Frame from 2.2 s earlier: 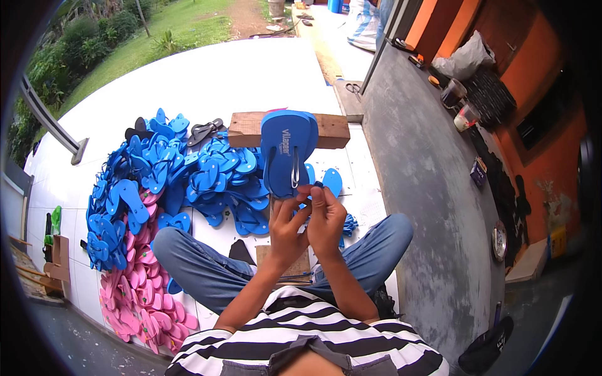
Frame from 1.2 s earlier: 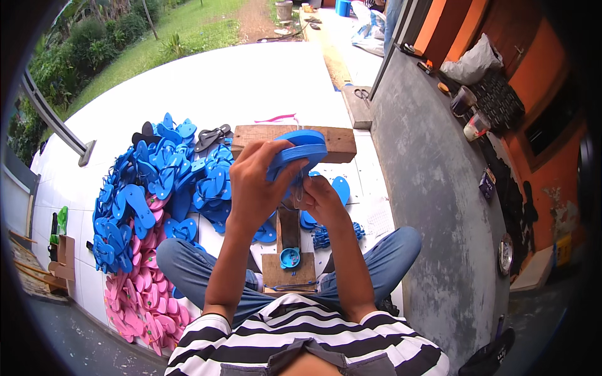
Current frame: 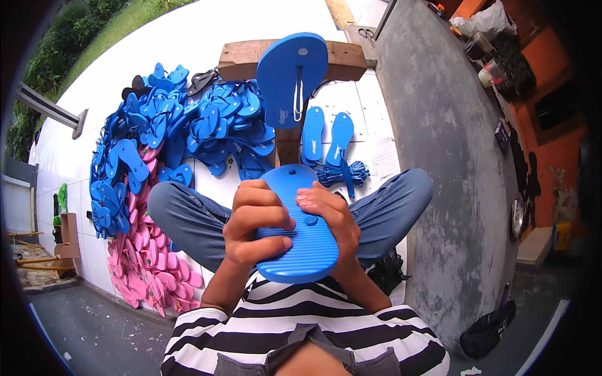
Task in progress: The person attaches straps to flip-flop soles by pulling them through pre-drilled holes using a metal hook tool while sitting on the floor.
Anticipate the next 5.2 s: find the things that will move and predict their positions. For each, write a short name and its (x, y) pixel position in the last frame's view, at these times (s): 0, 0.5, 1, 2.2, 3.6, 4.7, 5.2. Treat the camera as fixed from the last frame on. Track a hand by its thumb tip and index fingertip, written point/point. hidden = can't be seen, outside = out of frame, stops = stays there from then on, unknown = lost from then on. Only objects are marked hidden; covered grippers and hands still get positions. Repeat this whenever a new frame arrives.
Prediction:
blue flip-flop with strap: (295, 226) (285, 208) (274, 194) (321, 163) stops
blue flip-flop sole: (290, 81) (290, 81) (290, 81) (290, 81) (290, 81) (294, 84) (290, 111)
blue flip-flop strap: hidden hidden hidden (349, 168) (323, 141) (330, 147) (338, 150)
left hand: (302, 251)/(288, 241) (297, 214)/(276, 192) (281, 187)/(267, 177) (294, 236)/(293, 234) (260, 171)/(254, 150) (306, 59)/(301, 51) (296, 103)/(292, 87)
right hand: (294, 225)/(304, 201) (290, 212)/(295, 187) (283, 205)/(289, 186) (345, 157)/(345, 156) (335, 132)/(313, 137) (308, 114)/(300, 117) (329, 112)/(327, 102)

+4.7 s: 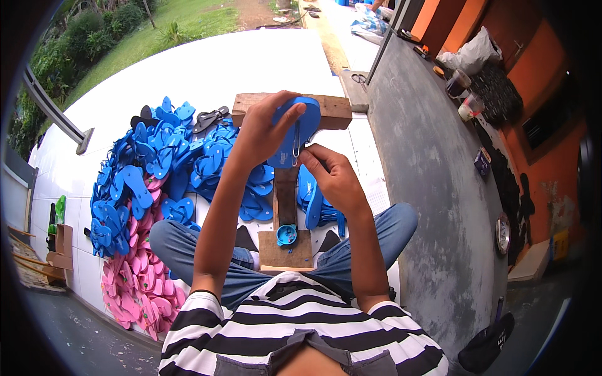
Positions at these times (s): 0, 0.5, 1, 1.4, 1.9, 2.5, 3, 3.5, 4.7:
blue flip-flop sole: (293, 130) (289, 152) (320, 278) (286, 206) (311, 188) (313, 192) (312, 183) (316, 171) (305, 130)
blue flip-flop strap: (322, 183) (328, 186) (307, 207) (292, 221) (294, 197) (273, 223) hidden hidden (298, 191)
left hand: (303, 109)/(299, 102) (294, 146)/(291, 133) (325, 286)/(324, 270) (293, 200)/(287, 182) (288, 204)/(284, 183) (267, 210)/(258, 192) (299, 193)/(291, 178) (295, 172)/(288, 143) (276, 214)/(277, 208)
right hand: (304, 155)/(297, 158) (321, 154)/(320, 145) (328, 305)/(319, 264) (292, 224)/(301, 215) (299, 209)/(303, 229) (333, 190)/(327, 176) (304, 194)/(320, 174) (305, 179)/(324, 146) (331, 217)/(333, 212)

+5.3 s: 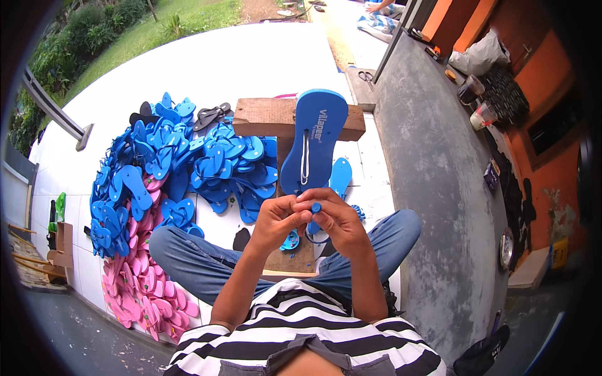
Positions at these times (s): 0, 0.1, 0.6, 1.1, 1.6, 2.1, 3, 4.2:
blue flip-flop sole: (312, 141) (312, 141) (314, 138) (313, 164) (319, 154) (320, 212) (331, 214) (309, 234)
blue flip-flop strap: (312, 218) (312, 218) (303, 191) (307, 182) hidden hidden hidden (298, 267)
left hand: (308, 214)/(305, 218) (305, 214)/(305, 213) (311, 111)/(299, 94) (303, 165)/(300, 153) (318, 147)/(327, 148) (335, 214)/(328, 191) (340, 221)/(331, 193) (314, 224)/(312, 216)
right hand: (316, 218)/(301, 205) (314, 216)/(304, 206) (313, 185)/(309, 191) (314, 185)/(307, 194) (309, 170)/(314, 125) (299, 216)/(309, 183) (319, 221)/(318, 184) (299, 238)/(310, 207)

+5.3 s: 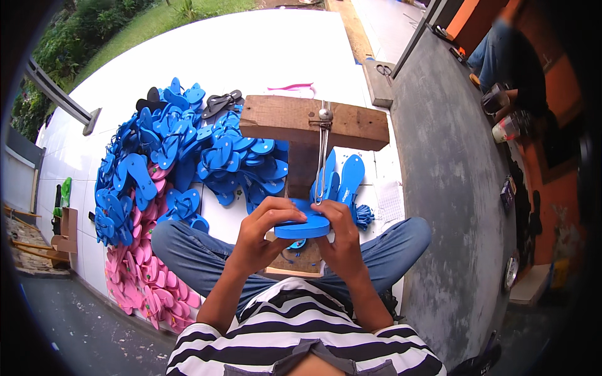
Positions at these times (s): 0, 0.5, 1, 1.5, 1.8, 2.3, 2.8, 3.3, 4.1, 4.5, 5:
blue flip-flop sole: (302, 222) (298, 211) (310, 127) (307, 137) (307, 137) (307, 137) (307, 138) (307, 142) (308, 166) (291, 282) (290, 294)
blue flip-flop strap: hidden hidden hidden (288, 190) (308, 197) (300, 198) (299, 193) (301, 193) hidden hidden hidden
left hand: (303, 231)/(299, 218) (319, 229)/(285, 207) (322, 124)/(282, 86) (288, 235)/(296, 227) (318, 219)/(321, 211) (272, 170)/(260, 150) (310, 110)/(302, 92) (320, 127)/(307, 98) (314, 176)/(303, 155) (294, 321)/(291, 316) (297, 327)/(293, 324)
right hand: (312, 225)/(316, 215) (320, 216)/(335, 208) (326, 153)/(335, 158) (283, 247)/(281, 248) (341, 205)/(343, 196) (332, 194)/(322, 195) (339, 181)/(328, 191) (325, 179)/(319, 185) (345, 175)/(317, 162) (281, 296)/(293, 274) (291, 300)/(291, 279)

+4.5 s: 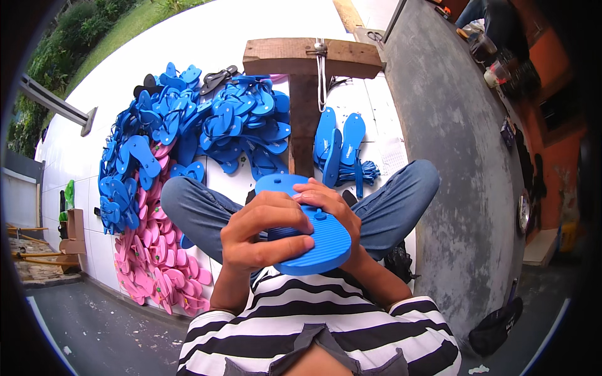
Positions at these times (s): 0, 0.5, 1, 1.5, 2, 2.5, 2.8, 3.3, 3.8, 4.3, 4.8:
blue flip-flop with strap: (332, 158) (332, 158) (332, 158) (332, 158) (332, 158) (332, 158) (333, 148) (349, 151) (302, 164) (259, 149) (241, 94)
blue flip-flop sole: (303, 224) (304, 237) (299, 218) (258, 195) (306, 186) (288, 164) (282, 169) (254, 172) (271, 147) (271, 184) (240, 114)
blue flip-flop strap: hidden hidden hidden (283, 193) (326, 190) (299, 159) (291, 159) (252, 155) (276, 137) (258, 151) (228, 94)
left hand: (311, 246)/(308, 232) (315, 259)/(311, 249) (299, 227)/(296, 212) (240, 186)/(227, 170) (290, 161)/(282, 157) (245, 174)/(251, 173) (251, 188)/(253, 180) (252, 216)/(242, 200) (289, 204)/(269, 180) (292, 213)/(271, 192) (249, 133)/(232, 130)
right hand: (295, 228)/(305, 195) (305, 233)/(303, 203) (330, 212)/(318, 203) (346, 164)/(353, 165) (317, 172)/(314, 162) (344, 157)/(340, 156) (318, 172)/(337, 161) (370, 191)/(371, 183) (326, 193)/(330, 182) (294, 167)/(300, 168) (303, 162)/(302, 160)

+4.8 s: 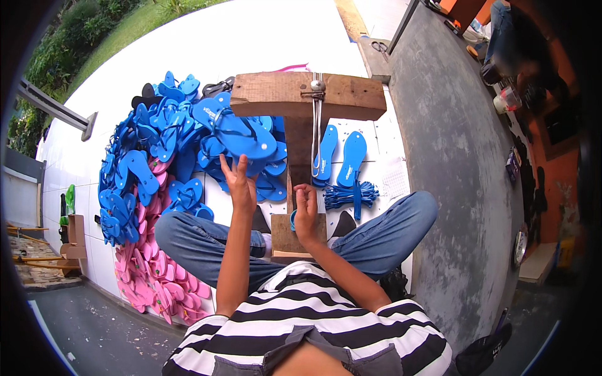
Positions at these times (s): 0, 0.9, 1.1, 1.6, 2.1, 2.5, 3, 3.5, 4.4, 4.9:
blue flip-flop with strap: (233, 127) (247, 129) stops
blue flip-flop strap: (222, 120) (232, 129) (232, 129) (232, 129) (232, 129) hidden hidden hidden hidden hidden
blue flip-flop sole: (325, 152) (327, 153) (325, 157) (321, 225) (305, 162) (306, 135) (313, 105) (307, 114) (311, 122) (309, 123)
blue flip-flop sole: (352, 159) (352, 159) (352, 159) (352, 159) (352, 159) (352, 159) (352, 159) (352, 159) (364, 150) (366, 153)
left hand: (244, 162)/(228, 155) (290, 203)/(293, 200) (289, 201)/(291, 197) (316, 237)/(320, 211) (311, 208)/(291, 188) (318, 181)/(292, 149) (317, 109)/(306, 62) (338, 110)/(347, 87) (345, 99)/(341, 73) (342, 97)/(341, 73)
right hand: (300, 190)/(298, 188) (320, 171)/(332, 160) (328, 167)/(327, 165) (328, 239)/(329, 223) (323, 195)/(332, 177) (326, 182)/(343, 150) (333, 139)/(343, 143) (336, 177)/(360, 171) (349, 171)/(372, 173) (344, 172)/(370, 175)

